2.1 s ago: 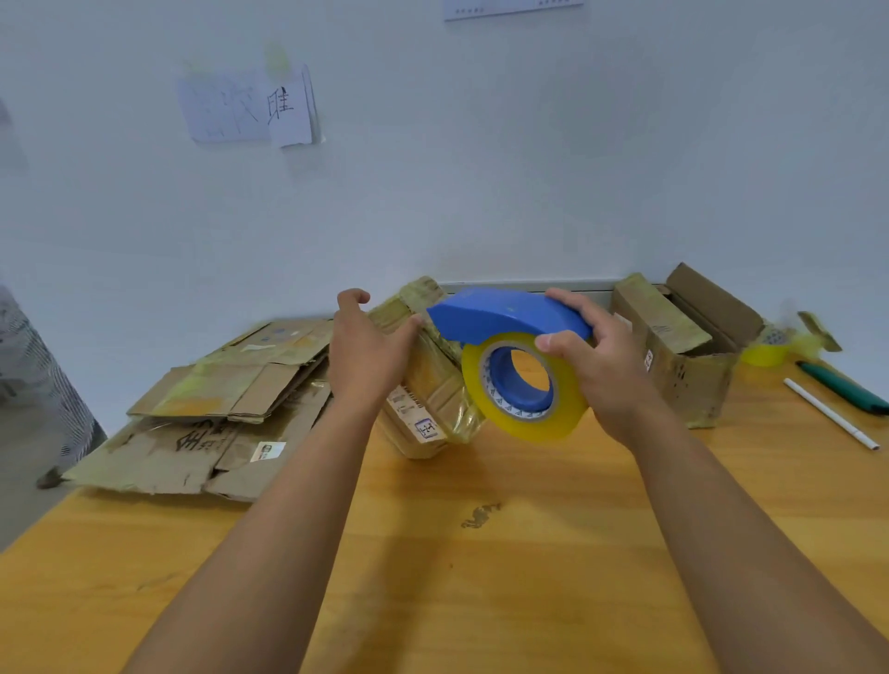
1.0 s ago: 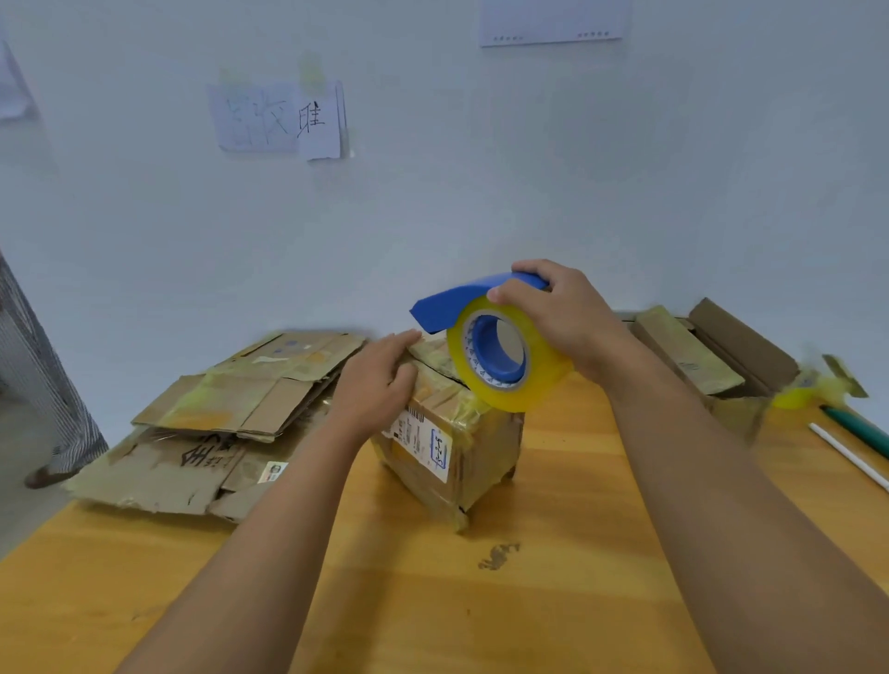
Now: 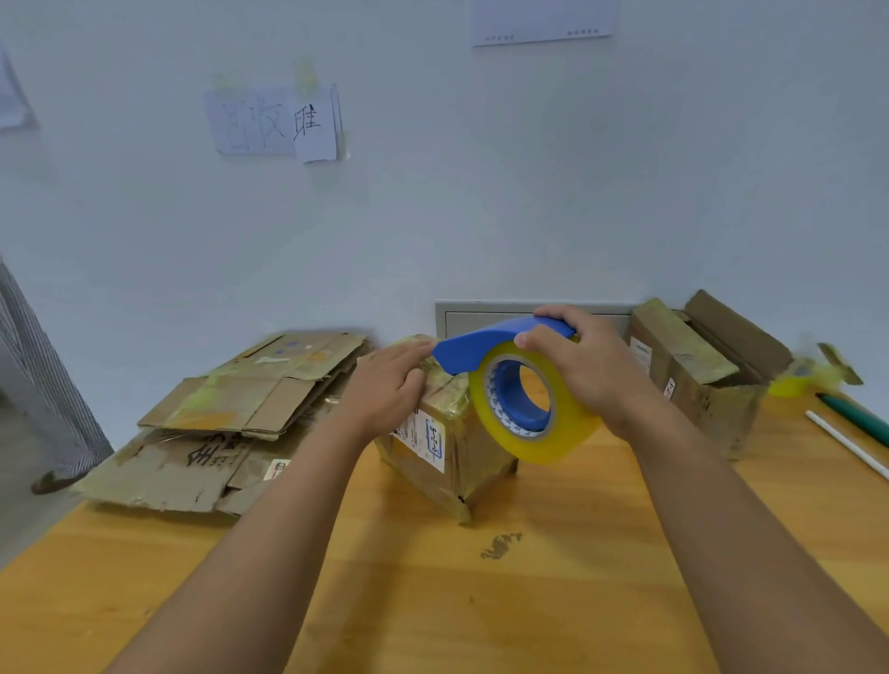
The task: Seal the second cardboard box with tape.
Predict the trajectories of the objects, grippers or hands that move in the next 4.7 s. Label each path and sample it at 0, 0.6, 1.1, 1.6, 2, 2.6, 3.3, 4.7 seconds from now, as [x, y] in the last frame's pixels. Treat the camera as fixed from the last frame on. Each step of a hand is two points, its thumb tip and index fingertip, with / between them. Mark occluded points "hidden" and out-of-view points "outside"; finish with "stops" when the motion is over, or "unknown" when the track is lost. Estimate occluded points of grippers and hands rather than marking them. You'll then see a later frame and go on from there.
small taped cardboard box: [447, 431] [449, 428] [444, 424] [455, 420] [446, 422] [457, 430] [428, 412] [445, 413]
blue tape dispenser with yellowish tape roll: [522, 381] [541, 416] [544, 418] [594, 477] [571, 488] [612, 549] [595, 558] [566, 449]
left hand: [415, 368]/[441, 343] [424, 367]/[439, 357] [474, 409]/[480, 374] [478, 405]/[485, 370] [467, 403]/[487, 371] [505, 405]/[487, 390] [429, 365]/[422, 339] [467, 467]/[430, 379]
right hand: [521, 330]/[527, 312] [552, 381]/[555, 346] [568, 397]/[565, 355] [623, 477]/[618, 418] [579, 488]/[593, 423] [594, 523]/[605, 455] [564, 504]/[582, 467] [564, 430]/[610, 407]

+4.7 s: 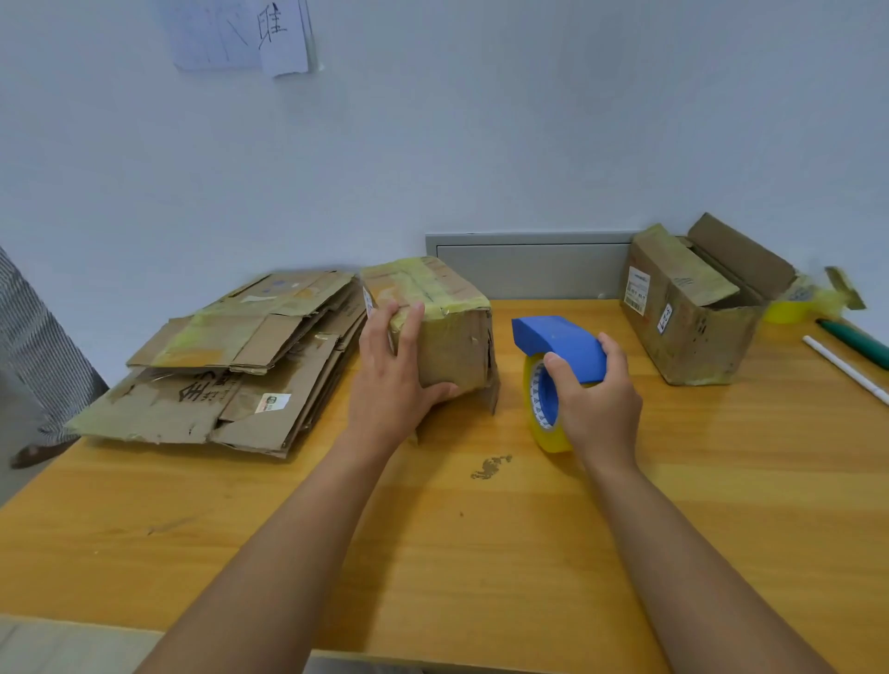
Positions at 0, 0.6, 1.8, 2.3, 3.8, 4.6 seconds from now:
small taped cardboard box: [433, 341] [443, 336] [444, 330] [431, 323] [452, 338] [452, 338]
blue tape dispenser with yellowish tape roll: [556, 372] [549, 374] [550, 372] [547, 373] [543, 290] [532, 315]
left hand: [456, 394]/[415, 304] [456, 338]/[429, 313] [452, 321]/[437, 296] [420, 322]/[408, 301] [417, 231]/[454, 287] [432, 266]/[438, 274]
right hand: [554, 353]/[602, 330] [539, 357]/[589, 330] [540, 364]/[590, 336] [540, 362]/[589, 335] [602, 258]/[596, 217] [579, 307]/[567, 239]

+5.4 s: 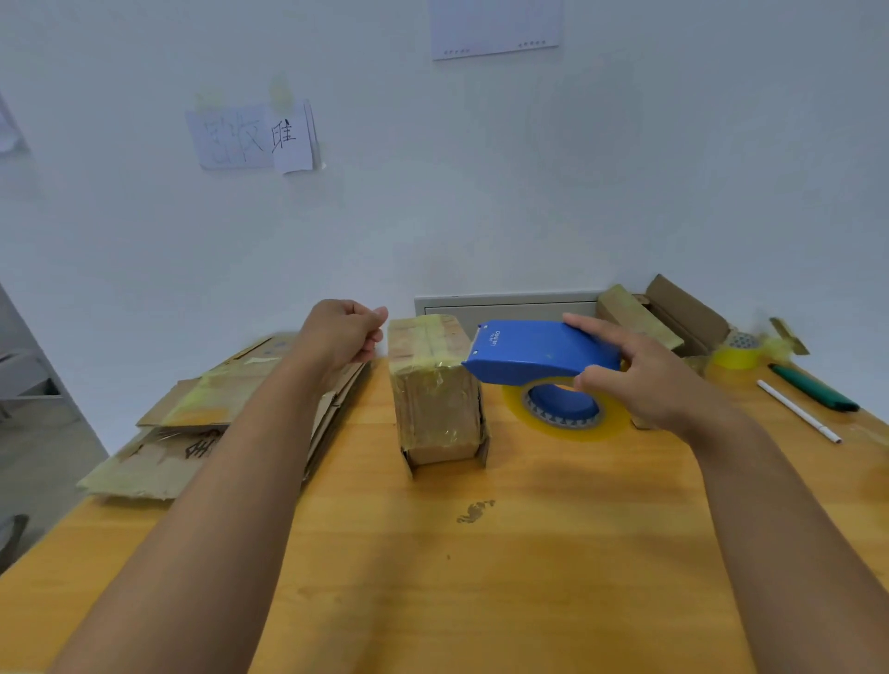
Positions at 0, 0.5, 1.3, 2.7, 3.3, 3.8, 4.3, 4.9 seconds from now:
small taped cardboard box: [435, 388] [435, 388] [435, 388] [417, 370] [417, 368] [421, 364] stops
blue tape dispenser with yellowish tape roll: [553, 371] [553, 344] [551, 350] [523, 361] [504, 365] [514, 360] [530, 361] [541, 373]
left hand: [383, 309]/[374, 326] [382, 337]/[378, 352] [393, 364]/[388, 377] [407, 380]/[403, 356] [457, 389]/[417, 347] [457, 366]/[415, 358] stops
right hand: [571, 375]/[562, 315] [537, 326]/[539, 291] [537, 330]/[530, 299] [514, 341]/[515, 309] [496, 338]/[508, 311] [509, 327]/[513, 307] [522, 334]/[524, 312] [525, 350]/[526, 321]

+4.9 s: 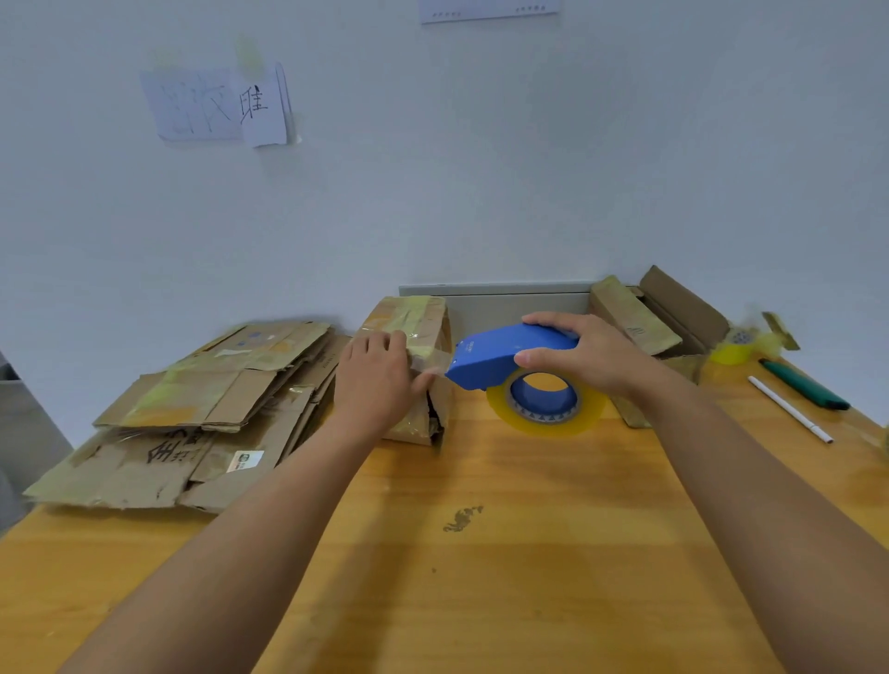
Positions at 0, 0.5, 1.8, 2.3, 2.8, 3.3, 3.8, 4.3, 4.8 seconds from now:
blue tape dispenser with yellowish tape roll: [535, 375] [525, 379] [509, 391] stops
left hand: [440, 368]/[395, 354] [436, 346]/[399, 348] [439, 366]/[402, 350] [428, 365]/[409, 358] [418, 373]/[410, 346] [434, 371]/[393, 335] [449, 383]/[411, 349] [417, 350]/[409, 338] [415, 357]/[399, 338]
right hand: [519, 352]/[520, 318] [491, 342]/[503, 340] [506, 380]/[537, 356] stops

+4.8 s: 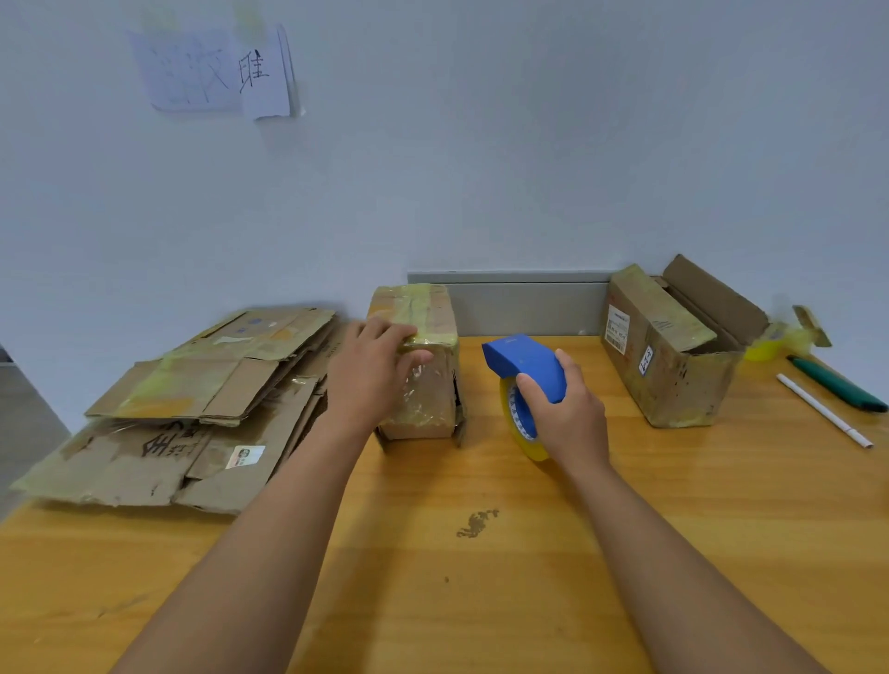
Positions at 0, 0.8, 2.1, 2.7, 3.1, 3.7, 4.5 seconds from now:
small taped cardboard box: [415, 360] [441, 368] [433, 358] [428, 358] [444, 360] [417, 359] [412, 365]
blue tape dispenser with yellowish tape roll: [526, 388] [530, 388] [529, 388] [528, 388] [531, 386] [530, 387] [551, 385]
left hand: [428, 350]/[410, 329] [433, 349]/[425, 330] [416, 348]/[425, 326] [425, 351]/[423, 330] [421, 343]/[418, 318] [413, 350]/[413, 330] [377, 361]/[387, 333]
right hand: [524, 374]/[557, 350] [523, 373]/[558, 350] [524, 373]/[558, 351] [524, 374]/[560, 351] [529, 377]/[564, 355] [528, 376]/[564, 353] [566, 365]/[589, 355]

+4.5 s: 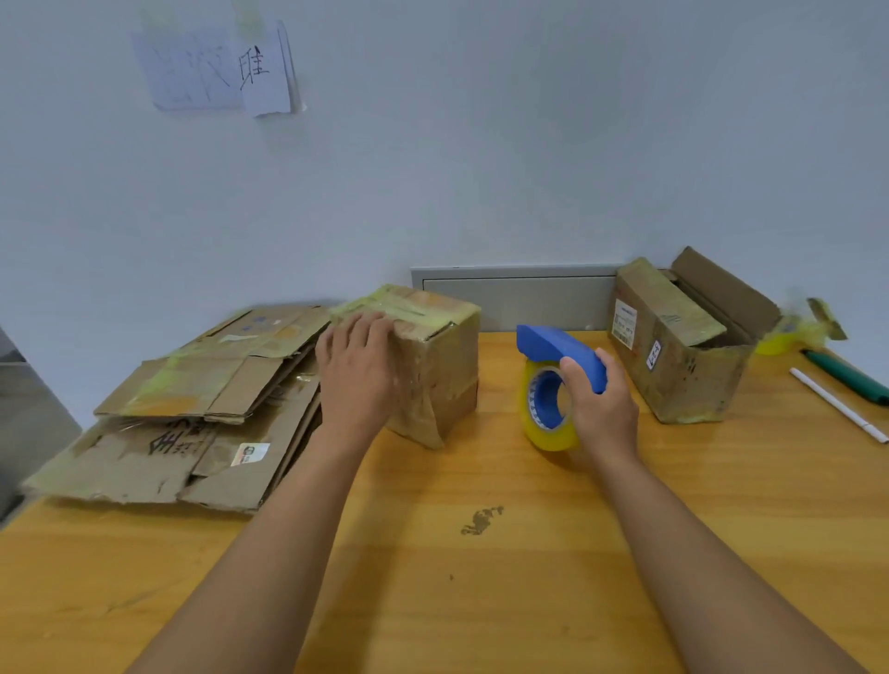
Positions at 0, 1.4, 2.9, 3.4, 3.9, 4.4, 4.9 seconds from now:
blue tape dispenser with yellowish tape roll: [556, 381] [536, 385] [514, 383] [509, 391] [540, 364] [542, 332] [538, 348]
left hand: [379, 358]/[390, 330] [430, 359]/[422, 332] [419, 336]/[432, 350] [397, 354]/[412, 359] [363, 335]/[362, 353] [369, 334]/[367, 331] [375, 335]/[364, 356]
right hand: [571, 360]/[594, 350] [528, 377]/[569, 345] [565, 373]/[545, 314] [541, 396]/[522, 321] [544, 361]/[536, 297] [547, 316]/[530, 271] [548, 331]/[532, 291]

